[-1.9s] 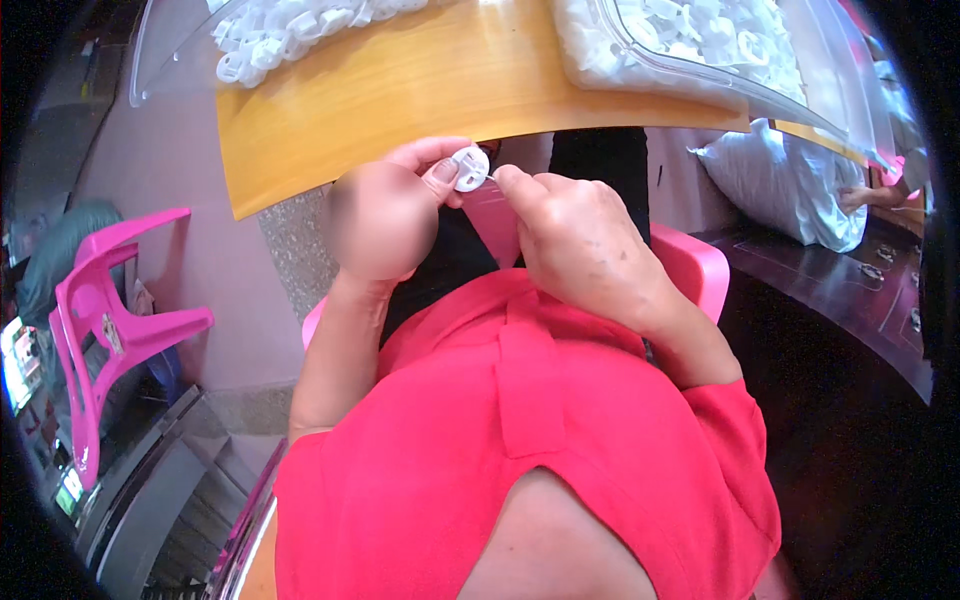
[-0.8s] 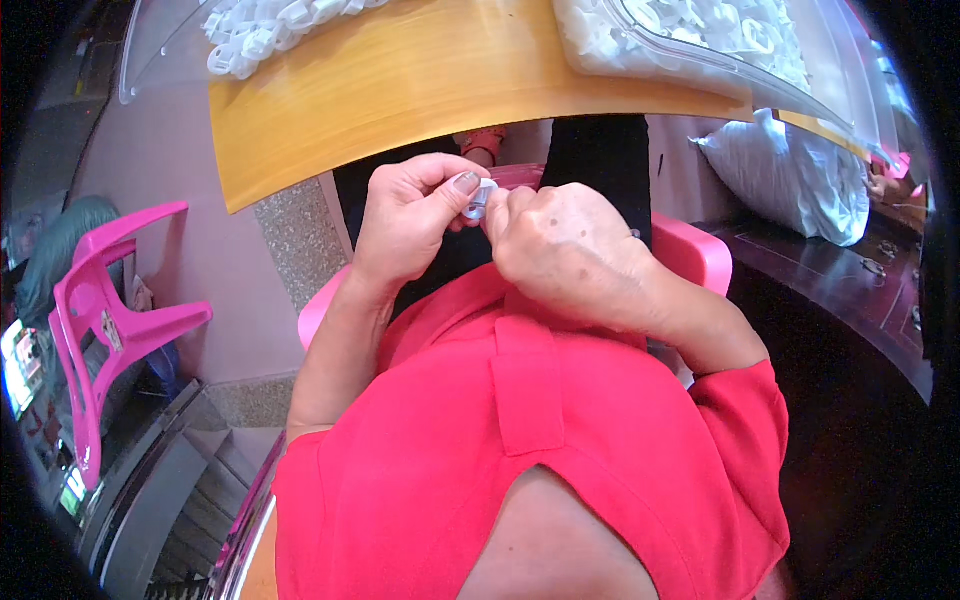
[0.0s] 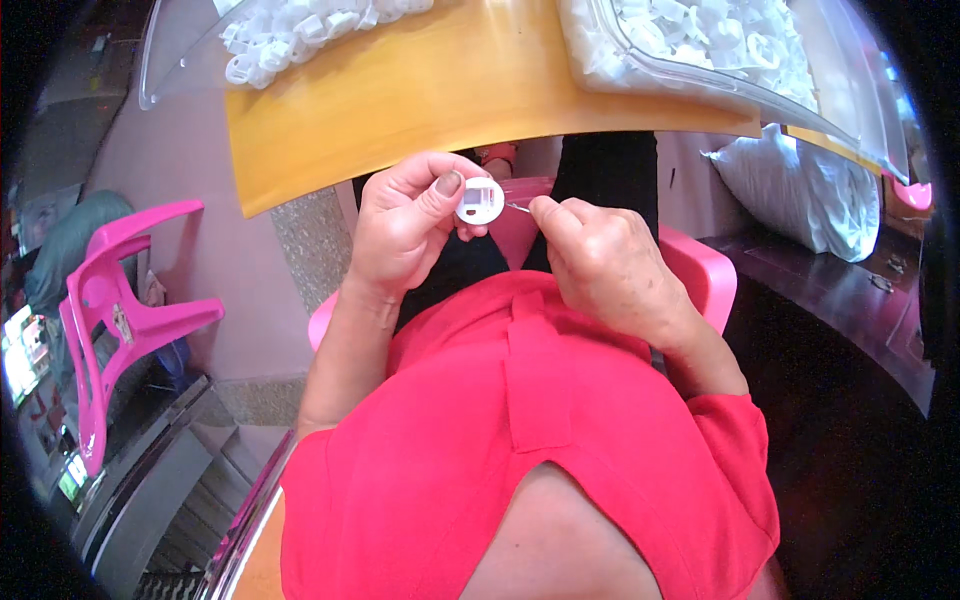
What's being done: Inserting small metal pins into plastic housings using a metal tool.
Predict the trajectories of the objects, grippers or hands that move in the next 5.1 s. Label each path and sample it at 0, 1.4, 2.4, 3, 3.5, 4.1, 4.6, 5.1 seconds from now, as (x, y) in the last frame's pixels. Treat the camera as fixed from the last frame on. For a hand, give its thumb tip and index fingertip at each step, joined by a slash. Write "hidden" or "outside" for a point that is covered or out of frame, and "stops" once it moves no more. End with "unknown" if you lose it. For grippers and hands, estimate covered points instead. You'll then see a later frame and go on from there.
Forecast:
thin metal tool: (521, 207) (550, 214) (480, 125) (484, 179) (485, 175) (494, 162) (495, 165) (496, 180)
round white plastic housing: hidden outside (464, 170) (454, 160) (461, 164) (467, 155) (472, 159) (478, 180)
left hand: (449, 171)/(480, 172) outside (437, 172)/(457, 142) (439, 173)/(450, 133) (445, 178)/(459, 140) (450, 171)/(459, 131) (454, 174)/(462, 134) (467, 193)/(477, 159)
right hand: (565, 238)/(549, 214) (575, 238)/(573, 234) (487, 154)/(481, 142) (517, 207)/(488, 169) (510, 200)/(492, 180) (531, 203)/(507, 154) (526, 208)/(509, 158) (542, 218)/(522, 187)

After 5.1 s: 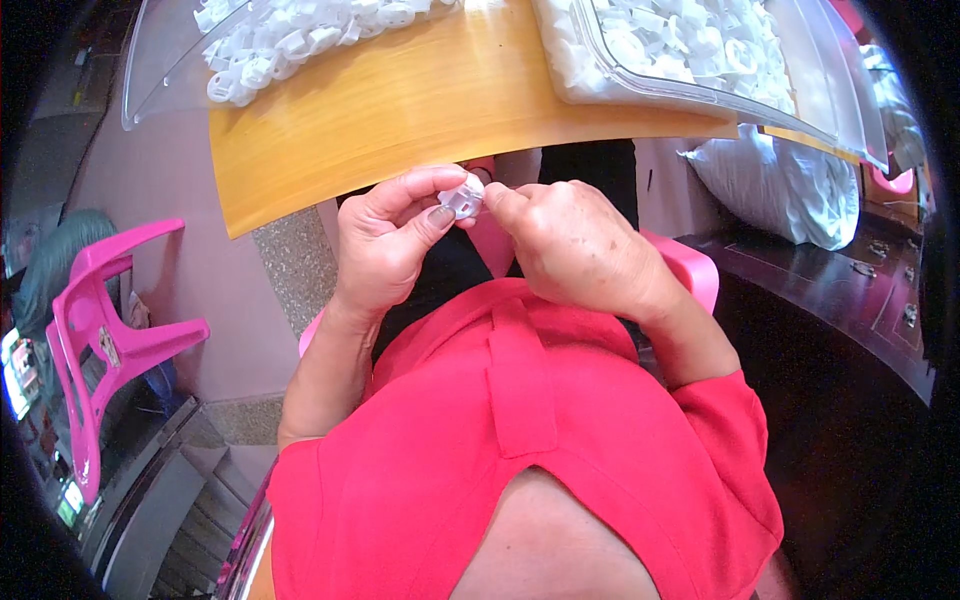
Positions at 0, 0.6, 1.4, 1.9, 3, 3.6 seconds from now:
round white plastic housing: (462, 196) (463, 196) (464, 196) (452, 177) (452, 173) (454, 193)
right hand: (526, 231)/(505, 201) (515, 223)/(510, 189) (511, 230)/(515, 216) (508, 218)/(486, 203) (492, 215)/(476, 205) (505, 236)/(506, 218)

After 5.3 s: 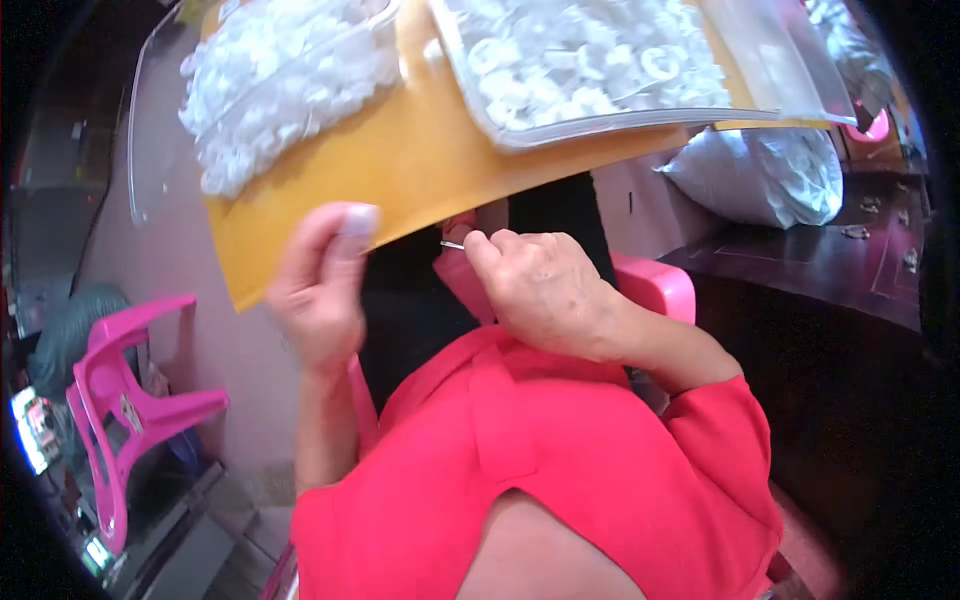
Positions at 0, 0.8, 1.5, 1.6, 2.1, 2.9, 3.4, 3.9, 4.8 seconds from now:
thin metal tool: (454, 246) (499, 256) (493, 234) (474, 223) (426, 231) (431, 265) (432, 253) (438, 247) (439, 259)
round white plastic housing: hidden hidden (435, 216) (440, 237) (433, 268) (407, 259) (411, 254) (415, 249) (423, 265)
left hand: (351, 232)/(350, 210) (525, 27)/(535, 17) (404, 222)/(406, 192) (418, 243)/(418, 207) (420, 276)/(426, 237) (401, 278)/(400, 235) (409, 271)/(405, 235) (410, 266)/(408, 227) (423, 278)/(421, 245)
right hand: (502, 276)/(493, 258) (527, 285)/(524, 271) (490, 266)/(484, 237) (469, 257)/(461, 231) (456, 252)/(436, 239) (465, 286)/(438, 259) (455, 273)/(439, 265) (481, 274)/(447, 241) (483, 287)/(466, 267)

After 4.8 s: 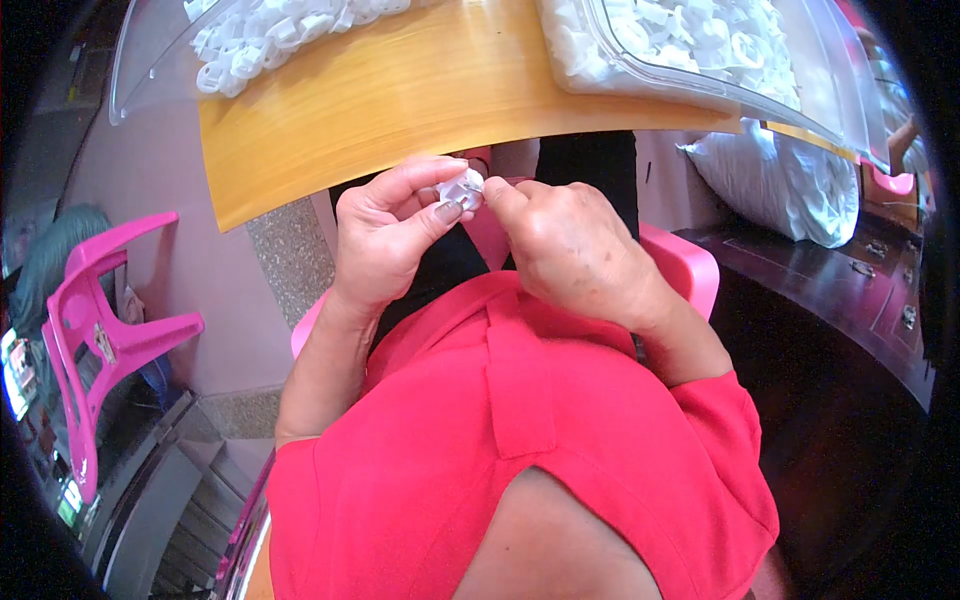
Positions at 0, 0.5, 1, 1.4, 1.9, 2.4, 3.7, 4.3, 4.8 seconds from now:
thin metal tool: (477, 189) (474, 180) (475, 183) (476, 163) (469, 177) (464, 180) (479, 197) (480, 209) (482, 189)
round white plastic housing: (462, 192) (456, 178) (459, 183) (448, 162) (448, 162) (449, 165) (472, 185) (474, 203) (463, 182)
left hand: (460, 208)/(462, 168) (448, 192)/(457, 155) (451, 196)/(454, 158) (444, 181)/(444, 134) (451, 189)/(441, 139) (453, 190)/(444, 147) (457, 199)/(470, 158) (465, 205)/(485, 177) (443, 179)/(462, 153)
right hand: (524, 229)/(508, 203) (517, 222)/(503, 209) (514, 222)/(513, 207) (501, 195)/(485, 199) (485, 203)/(464, 207) (488, 209)/(471, 203) (536, 235)/(525, 214) (536, 238)/(518, 234) (529, 226)/(521, 200)

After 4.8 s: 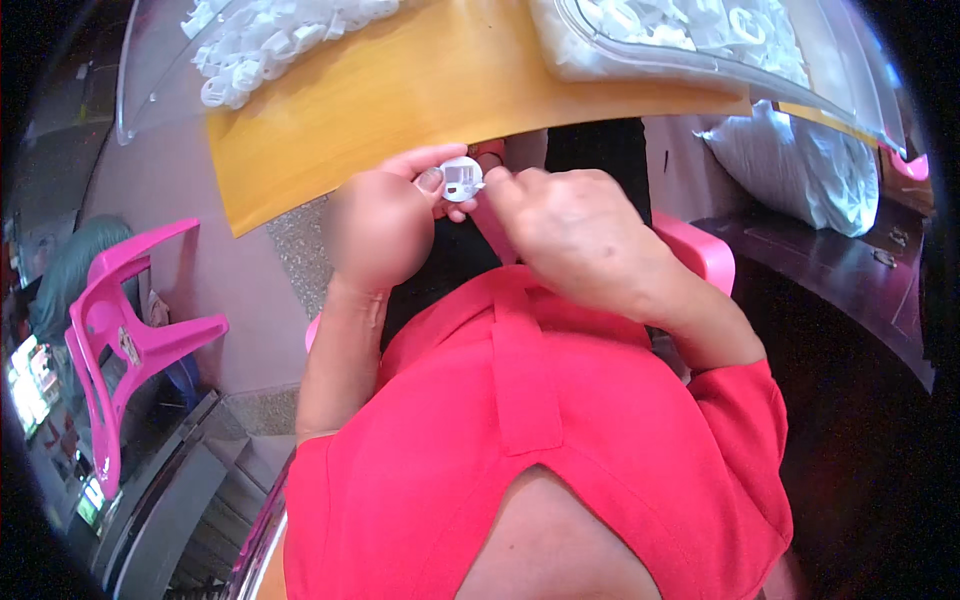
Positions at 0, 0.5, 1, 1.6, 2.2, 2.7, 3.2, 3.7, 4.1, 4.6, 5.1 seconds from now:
thin metal tool: (480, 184) (549, 179) (540, 199) (542, 199) (537, 143) (475, 190) (469, 186) (478, 189) (475, 177) (472, 165) (471, 165)
round white plastic housing: (461, 178) (439, 127) hidden hidden hidden hidden hidden hidden hidden hidden hidden
round white plastic housing: hidden hidden hidden outside (496, 185) (445, 169) (445, 172) (448, 172) stops
left hand: (439, 177)/(459, 150) (404, 135)/(403, 91) outside outside (500, 218)/(492, 159) (443, 193)/(443, 140) (445, 197)/(441, 143) (446, 197)/(446, 146) stops
right hand: (530, 220)/(520, 193) (585, 210)/(568, 190) (572, 227)/(570, 222) (571, 227)/(564, 217) (520, 184)/(506, 175) (503, 219)/(480, 180) (497, 218)/(476, 182) (504, 210)/(468, 171) (498, 205)/(464, 181) (522, 209)/(484, 157) (513, 219)/(490, 161)

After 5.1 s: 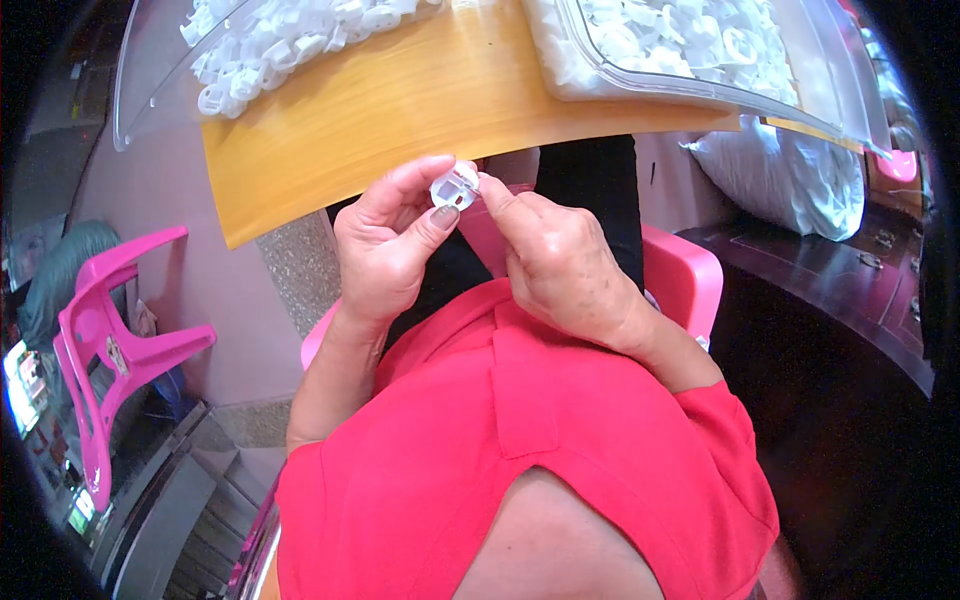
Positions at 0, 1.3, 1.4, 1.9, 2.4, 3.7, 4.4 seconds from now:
thin metal tool: (471, 183) hidden hidden (477, 195) (476, 196) hidden (484, 201)
round white plastic housing: (454, 187) (468, 199) (470, 200) (458, 189) (459, 187) (475, 208) (466, 201)
left hand: (454, 213)/(448, 161) (467, 223)/(463, 174) (469, 224)/(467, 177) (463, 218)/(451, 162) (468, 215)/(451, 160) (478, 233)/(477, 190) (466, 224)/(462, 179)
right hand: (511, 237)/(489, 180) (517, 239)/(519, 221) (518, 242)/(521, 236) (519, 235)/(498, 219) (503, 230)/(473, 213) (526, 253)/(523, 222) (534, 249)/(523, 221)

